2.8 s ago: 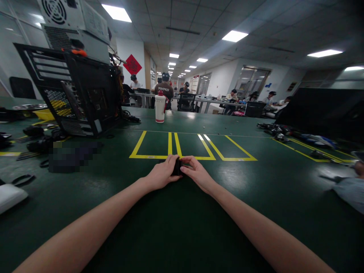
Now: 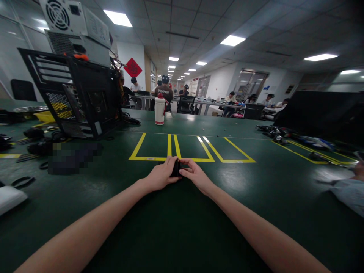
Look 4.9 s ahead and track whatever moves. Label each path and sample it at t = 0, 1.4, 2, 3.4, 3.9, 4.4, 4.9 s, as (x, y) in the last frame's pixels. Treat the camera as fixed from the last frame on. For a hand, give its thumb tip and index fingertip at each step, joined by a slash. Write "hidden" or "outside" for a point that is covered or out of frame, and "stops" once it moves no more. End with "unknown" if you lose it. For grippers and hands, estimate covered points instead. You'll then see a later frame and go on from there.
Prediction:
black computer mouse: (176, 168) (176, 167) (171, 165) hidden hidden hidden (173, 159)
left hand: (179, 178)/(179, 159) (180, 178)/(179, 160) (175, 171)/(172, 159) unknown

